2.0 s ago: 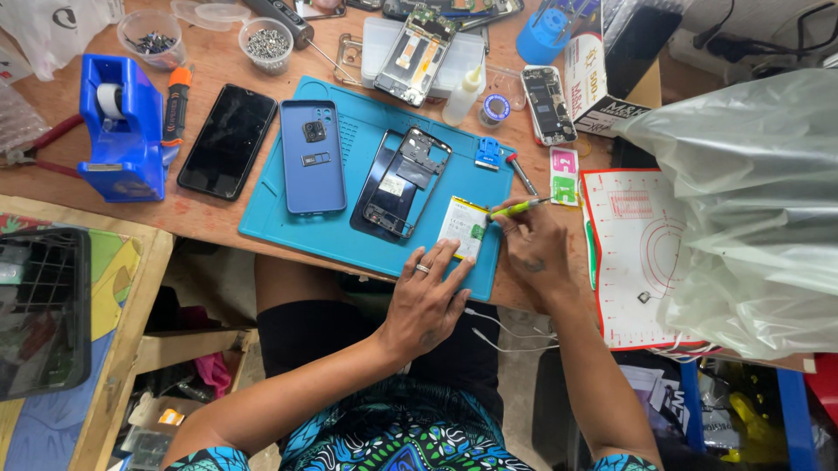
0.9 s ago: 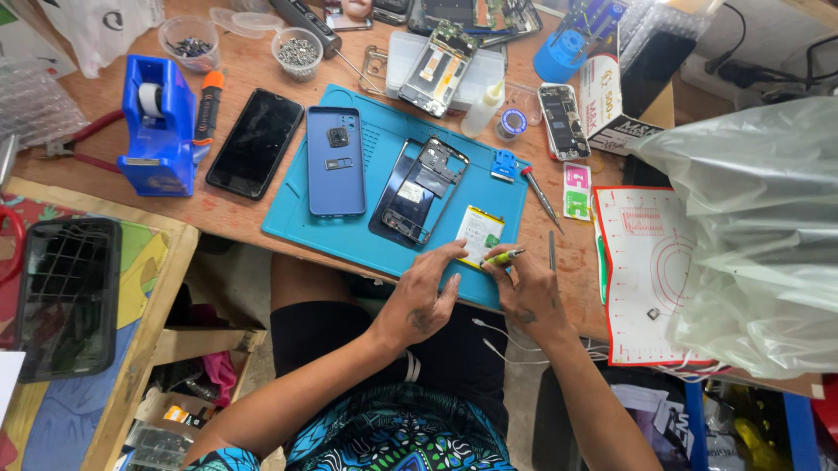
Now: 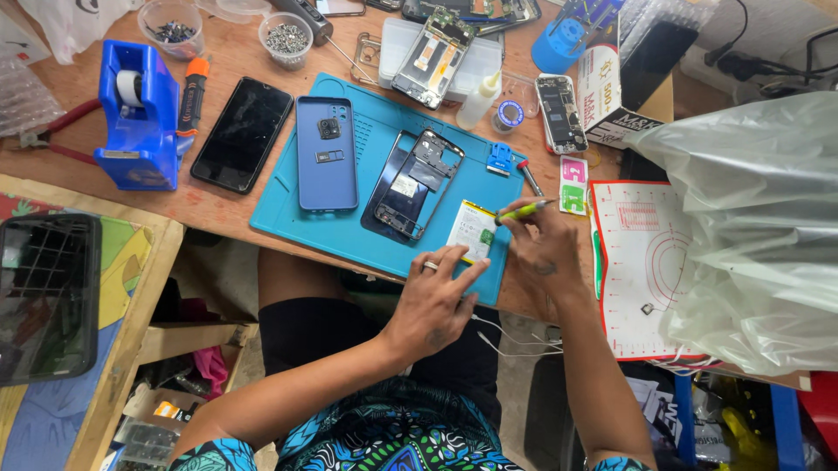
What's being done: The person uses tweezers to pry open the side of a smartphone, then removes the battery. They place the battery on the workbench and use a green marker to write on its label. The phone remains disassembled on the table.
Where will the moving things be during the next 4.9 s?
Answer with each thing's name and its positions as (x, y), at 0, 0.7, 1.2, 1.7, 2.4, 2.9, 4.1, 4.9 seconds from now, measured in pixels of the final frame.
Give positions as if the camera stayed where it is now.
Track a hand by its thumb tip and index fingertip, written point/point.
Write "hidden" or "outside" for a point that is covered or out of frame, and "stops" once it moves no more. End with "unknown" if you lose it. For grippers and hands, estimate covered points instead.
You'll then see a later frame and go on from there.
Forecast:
lime-green precision screwdriver: (522, 212) (515, 215) (519, 219) (493, 211) (468, 226) (551, 216) (533, 221) (529, 221)
left hand: (473, 297)/(484, 261) (476, 303)/(482, 264) (474, 298)/(479, 264) (472, 300)/(478, 266) (464, 301)/(476, 271) (464, 276)/(482, 252) (497, 235)/(488, 203) (492, 239)/(491, 220)
right hand: (506, 219)/(510, 207) (499, 220)/(505, 209) (505, 225)/(508, 215) (481, 222)/(485, 212) (461, 236)/(459, 223) (524, 227)/(530, 215) (513, 225)/(519, 215) (509, 224)/(515, 215)

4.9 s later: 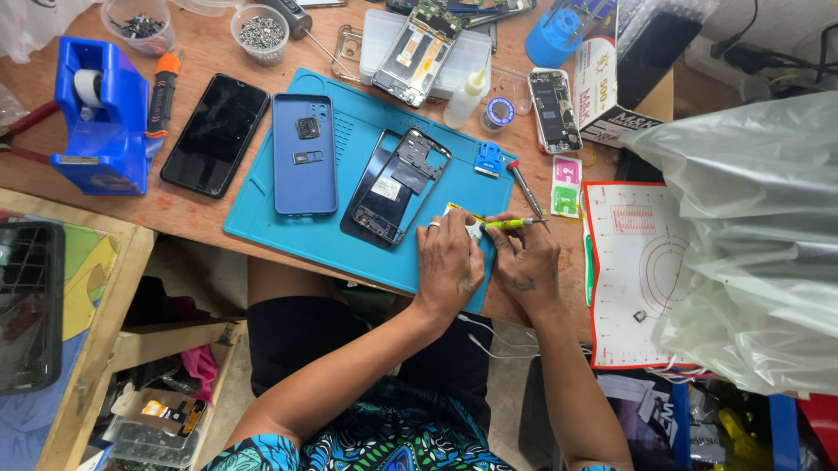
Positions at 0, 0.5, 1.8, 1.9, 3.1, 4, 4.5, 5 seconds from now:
white phone battery with yellow edges: (465, 232) (466, 236) (467, 243) (462, 220) (458, 229) (448, 229) stops
lime-green precision screwdriver: (511, 224) (497, 234) (540, 191) (541, 192) (548, 190) (484, 215) (485, 203) (491, 203)
left hand: (472, 243)/(471, 224) (456, 243)/(461, 219) (466, 260)/(453, 230) (457, 231)/(452, 232) (451, 242)/(447, 215) (451, 283)/(448, 245) (449, 285)/(449, 244) (432, 283)/(441, 259)
right hand: (491, 228)/(497, 218) (480, 241)/(486, 229) (537, 210)/(551, 196) (537, 210)/(552, 198) (543, 204)/(554, 192) (469, 223)/(475, 209) (474, 209)/(481, 199) (477, 210)/(485, 202)

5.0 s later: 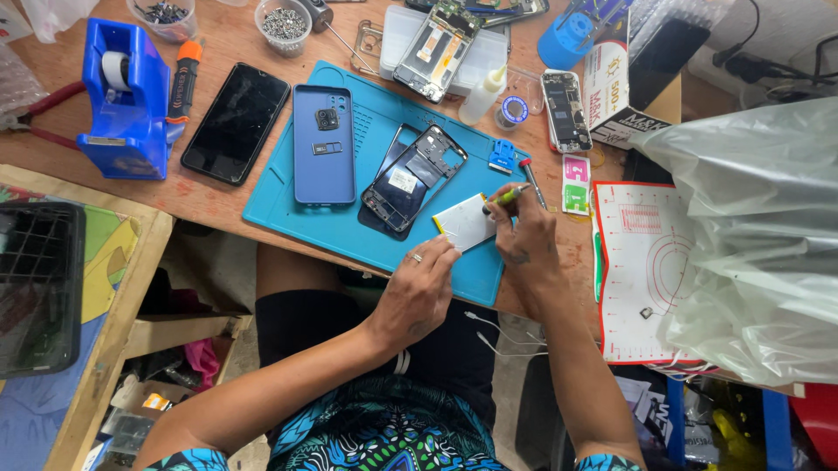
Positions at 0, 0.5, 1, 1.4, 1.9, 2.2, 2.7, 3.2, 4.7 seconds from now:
lime-green precision screwdriver: (505, 198) (485, 213) (468, 213) (457, 220) (499, 228) (504, 233) (511, 224) (486, 224) (554, 237)
left hand: (446, 275)/(456, 251) (446, 280)/(451, 264) (443, 284)/(449, 263) (445, 283)/(450, 263) (449, 253)/(462, 223) (443, 258)/(461, 224) (429, 259)/(456, 212) (429, 257)/(453, 208) (483, 245)/(463, 215)
right hand: (492, 205)/(500, 196) (472, 216)/(481, 208) (456, 221)/(464, 210) (447, 218)/(455, 206) (478, 246)/(490, 229) (487, 240)/(493, 230) (488, 231)/(497, 224) (467, 231)/(476, 223) (522, 241)/(529, 233)

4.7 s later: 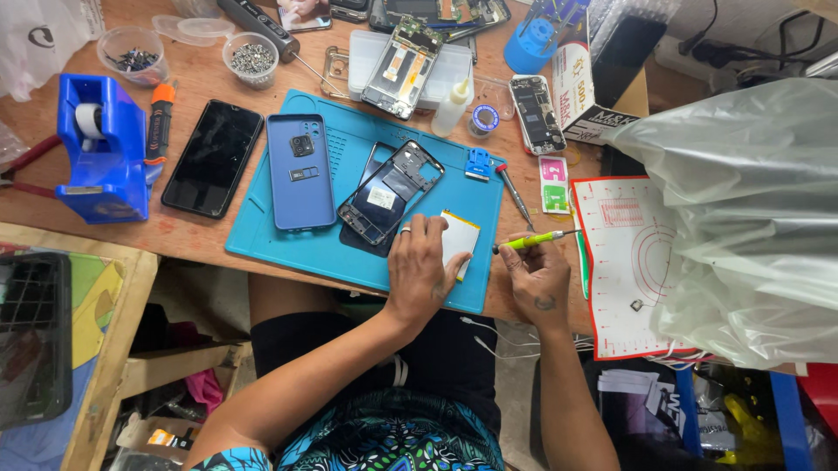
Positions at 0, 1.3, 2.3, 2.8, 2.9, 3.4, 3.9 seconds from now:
lime-green precision screwdriver: (534, 239) (478, 250) (473, 236) (463, 235) (463, 229) (533, 199) (540, 190)
left hand: (464, 254)/(441, 227) (442, 276)/(453, 252) (444, 270)/(443, 256) (441, 270)/(436, 260) (440, 271)/(437, 258) (455, 271)/(446, 251) (465, 266)/(454, 236)
right hand: (504, 246)/(510, 238) (464, 254)/(469, 246) (460, 247)/(464, 239) (449, 241)/(456, 233) (447, 246)/(455, 233) (524, 233)/(542, 185) (549, 205)/(554, 180)

